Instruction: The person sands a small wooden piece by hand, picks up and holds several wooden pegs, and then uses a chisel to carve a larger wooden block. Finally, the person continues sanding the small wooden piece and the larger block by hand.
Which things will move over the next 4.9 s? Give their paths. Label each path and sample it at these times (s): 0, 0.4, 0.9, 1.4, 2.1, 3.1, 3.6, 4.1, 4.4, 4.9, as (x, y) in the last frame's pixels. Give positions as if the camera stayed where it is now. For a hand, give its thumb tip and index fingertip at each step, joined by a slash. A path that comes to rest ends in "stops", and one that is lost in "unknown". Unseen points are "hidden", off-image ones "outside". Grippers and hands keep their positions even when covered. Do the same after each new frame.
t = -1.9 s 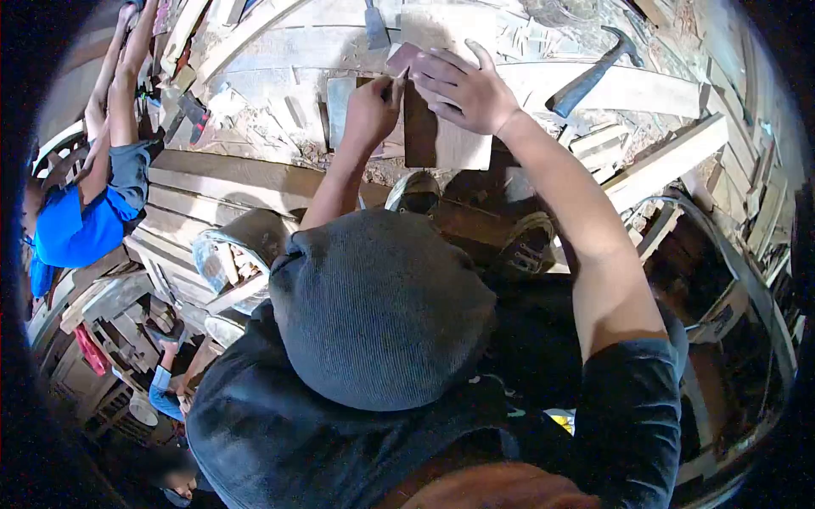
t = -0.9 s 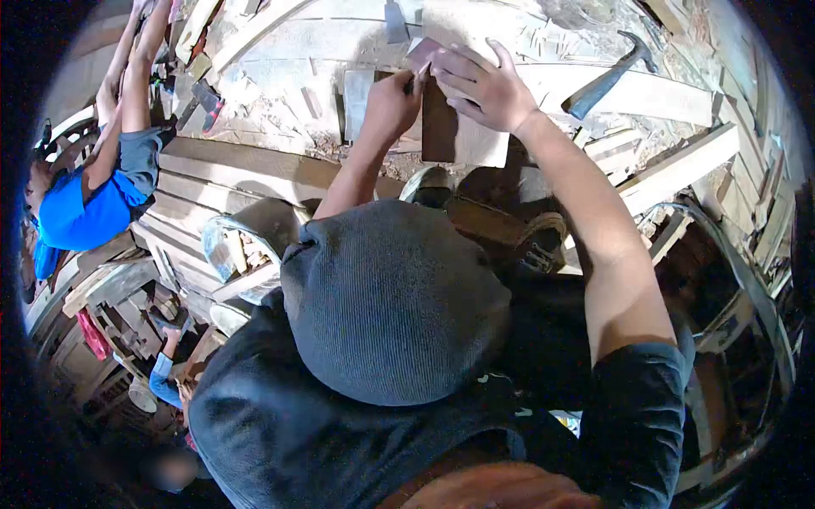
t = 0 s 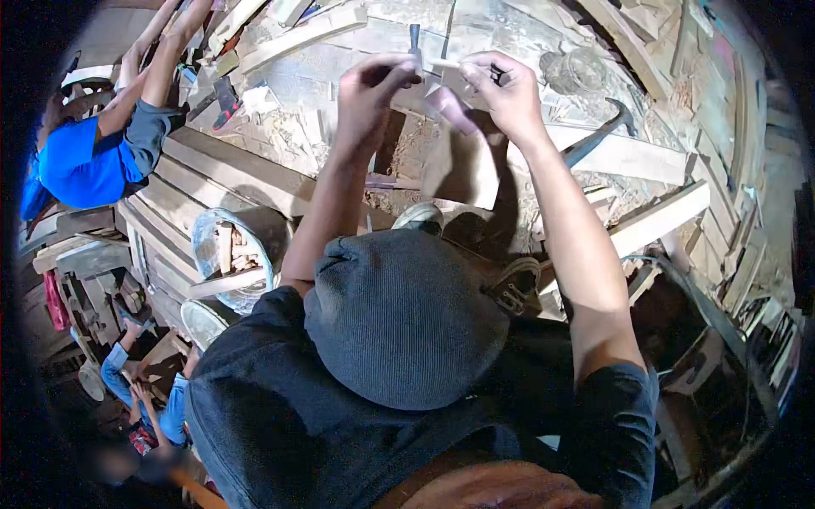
small wooden peg: (446, 65) (455, 70) (454, 67) (456, 74) (457, 72) (430, 119) (441, 121) stops
left hand: (409, 66)/(413, 60) (441, 73)/(445, 60) (441, 83)/(438, 69) (442, 90)/(436, 72) (443, 87)/(437, 75) (433, 117)/(422, 123) (437, 120)/(428, 127) (439, 129)/(428, 132) (443, 124)/(425, 132) (437, 120)/(423, 129)
right hand: (463, 71)/(460, 65) (468, 77)/(468, 67) (479, 68)/(485, 55) (478, 70)/(483, 53) (489, 66)/(495, 51) (448, 140)/(451, 113) (452, 129)/(458, 101) stops

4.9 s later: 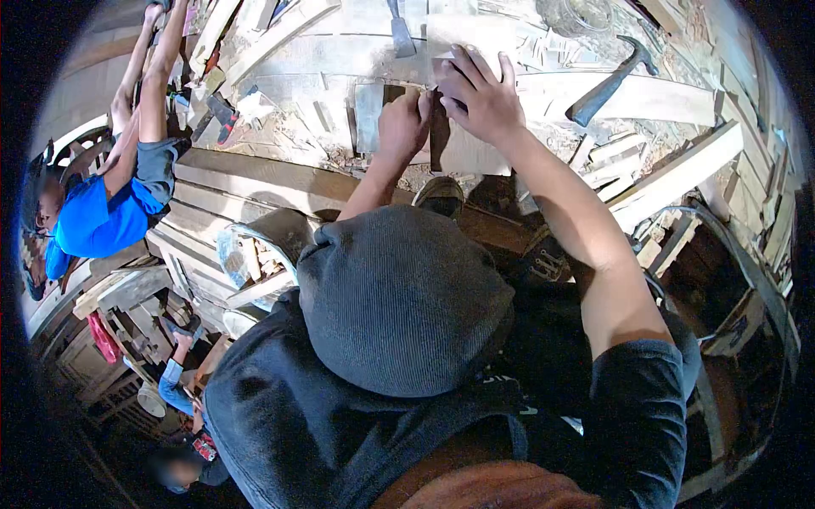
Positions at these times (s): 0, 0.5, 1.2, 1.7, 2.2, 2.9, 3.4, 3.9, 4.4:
pink sandpaper piece: (442, 73) (441, 73) (444, 71) (440, 71) (442, 70) (441, 71) (441, 70) (441, 72) (449, 89)
small wooden peg: (432, 90) (435, 89) (434, 92) (432, 90) (434, 83) (432, 91) (434, 88) (429, 74) (409, 47)
left hand: (430, 91)/(419, 103) (434, 94)/(425, 103) (435, 93)/(424, 98) (435, 94)/(421, 110) (437, 87)/(422, 103) (436, 93)/(421, 107) (434, 91)/(423, 102) (435, 82)/(422, 93) (396, 55)/(404, 48)
right hand: (448, 99)/(446, 68) (445, 100)/(445, 70) (449, 95)/(446, 66) (443, 98)/(441, 68) (449, 98)/(445, 67) (449, 97)/(446, 69) (448, 100)/(445, 69) (444, 105)/(443, 72) (436, 44)/(430, 32)

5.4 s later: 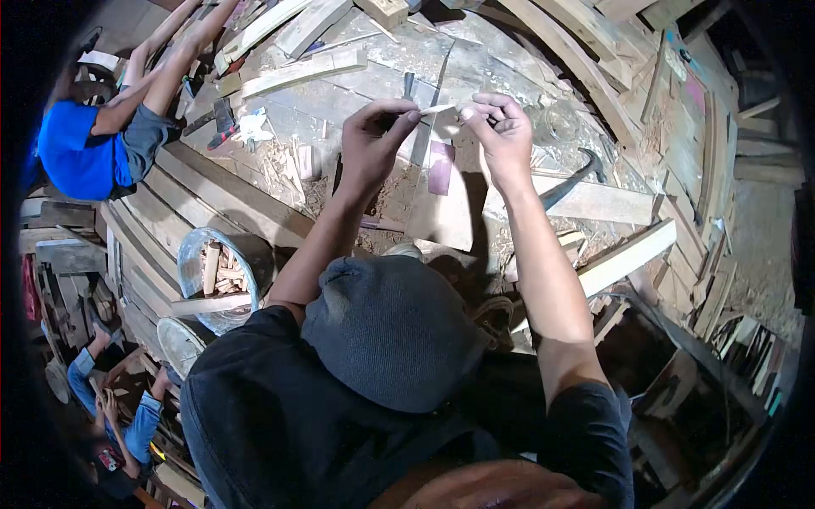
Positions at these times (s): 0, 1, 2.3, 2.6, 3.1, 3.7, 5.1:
small wooden peg: (438, 109) (440, 109) (384, 175) (387, 163) (396, 182) (389, 179) hidden
left hand: (416, 115)/(416, 108) (419, 118)/(422, 109) (378, 174)/(378, 175) (384, 169)/(385, 170) (390, 188)/(393, 186) (389, 178)/(391, 179) (403, 132)/(416, 135)
right hand: (464, 112)/(471, 99) (461, 112)/(469, 96) (494, 223)/(499, 218) (492, 219)/(495, 215) (509, 195)/(511, 191) (531, 162)/(531, 155) (446, 132)/(445, 131)

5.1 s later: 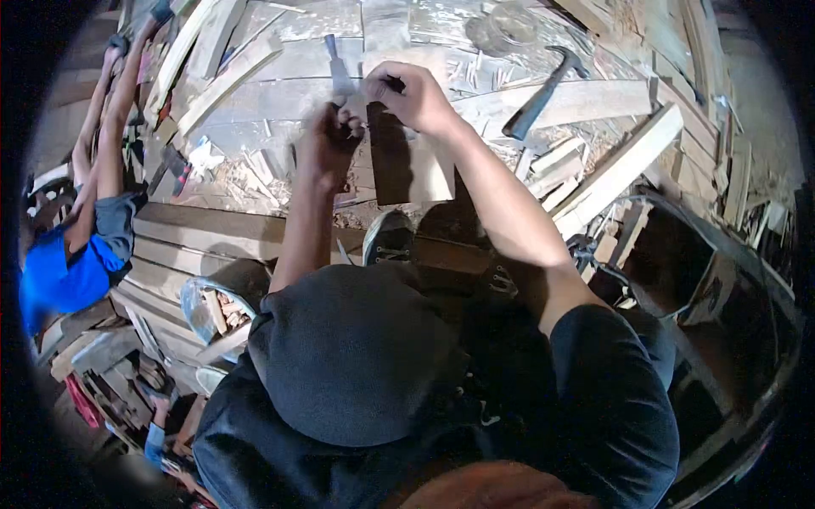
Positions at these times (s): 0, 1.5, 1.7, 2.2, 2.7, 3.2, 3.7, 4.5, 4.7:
bunch of wooden pegs: (348, 121) (333, 106) (329, 113) (320, 130) (331, 123) (336, 112) (329, 109) (348, 114) (339, 109)
left hand: (325, 103)/(341, 100) (294, 96)/(328, 84) (310, 131)/(308, 110) (291, 115)/(315, 109) (299, 108)/(331, 98) (297, 100)/(335, 86) (284, 106)/(323, 77) (315, 96)/(345, 82) (300, 99)/(333, 82)
right hand: (363, 85)/(365, 83) (345, 63)/(345, 57) (314, 112)/(324, 112) (466, 71)/(469, 66) (465, 74)/(463, 73) (354, 53)/(357, 38) (472, 22)/(469, 23) (464, 48)/(466, 43) (378, 62)/(384, 57)

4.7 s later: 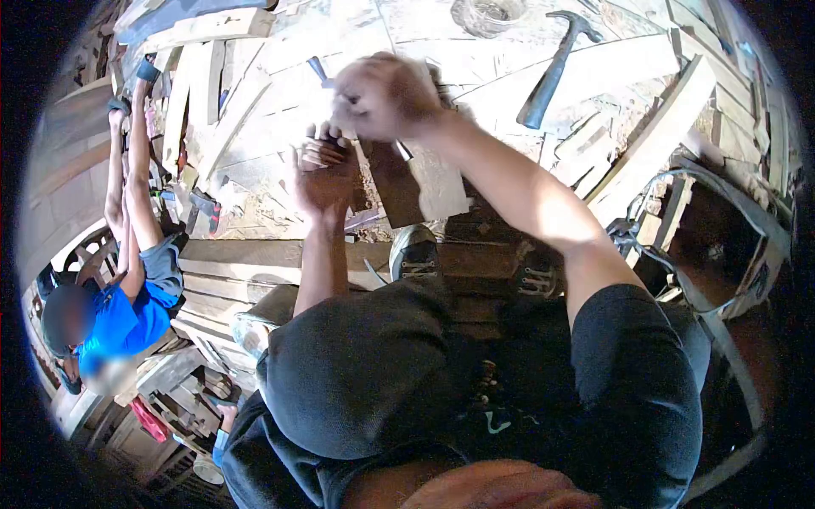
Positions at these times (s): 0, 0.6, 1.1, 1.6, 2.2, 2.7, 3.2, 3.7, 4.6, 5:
bunch of wooden pegs: (323, 150) (324, 187) (330, 182) (332, 182) (331, 183) (330, 184) (337, 153) (330, 136) (317, 142) (305, 139)
short wooden peg: hidden hidden hidden hidden hidden hidden (405, 40) (315, 87) (367, 77) (388, 79)
left hand: (283, 151)/(310, 124) (296, 167)/(314, 163) (304, 162)/(323, 157) (309, 163)/(330, 160) (305, 163)/(326, 158) (302, 166)/(318, 158) (289, 145)/(317, 122) (282, 139)/(299, 107) (316, 141)/(318, 147) (301, 143)/(283, 138)
right hand: (334, 105)/(341, 95) (458, 54)/(457, 51) (461, 82)/(454, 72) (450, 76)/(442, 73) (449, 48)/(446, 48) (426, 66)/(431, 61) (406, 29)/(397, 25) (321, 105)/(288, 81) (365, 88)/(363, 65) (388, 91)/(382, 70)

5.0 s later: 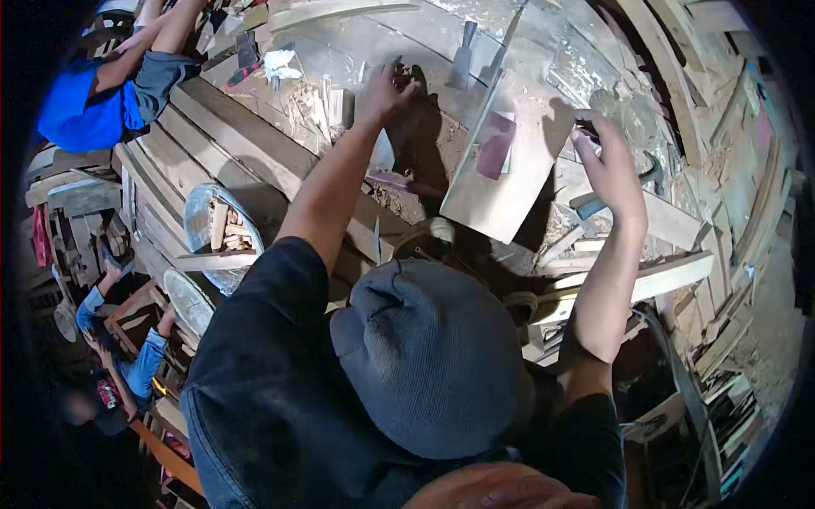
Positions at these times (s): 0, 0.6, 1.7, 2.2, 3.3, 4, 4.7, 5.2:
few wooden pegs: hidden hidden hidden (601, 146) (508, 134) (407, 103) (421, 104) (421, 104)
short wooden peg: (582, 126) (584, 151) hidden hidden hidden hidden hidden hidden
left hand: (411, 78)/(396, 59) (402, 150)/(394, 115) (454, 146)/(454, 145) (467, 156)/(468, 155) (491, 97)/(520, 109) (396, 89)/(407, 91) (422, 153)/(424, 148) (444, 153)/(447, 150)
right hand: (578, 134)/(580, 114) (578, 152)/(580, 145) (602, 167)/(605, 165) (595, 152)/(608, 150) (522, 146)/(503, 119) (604, 151)/(606, 136) (586, 161)/(590, 159) (586, 151)/(589, 150)

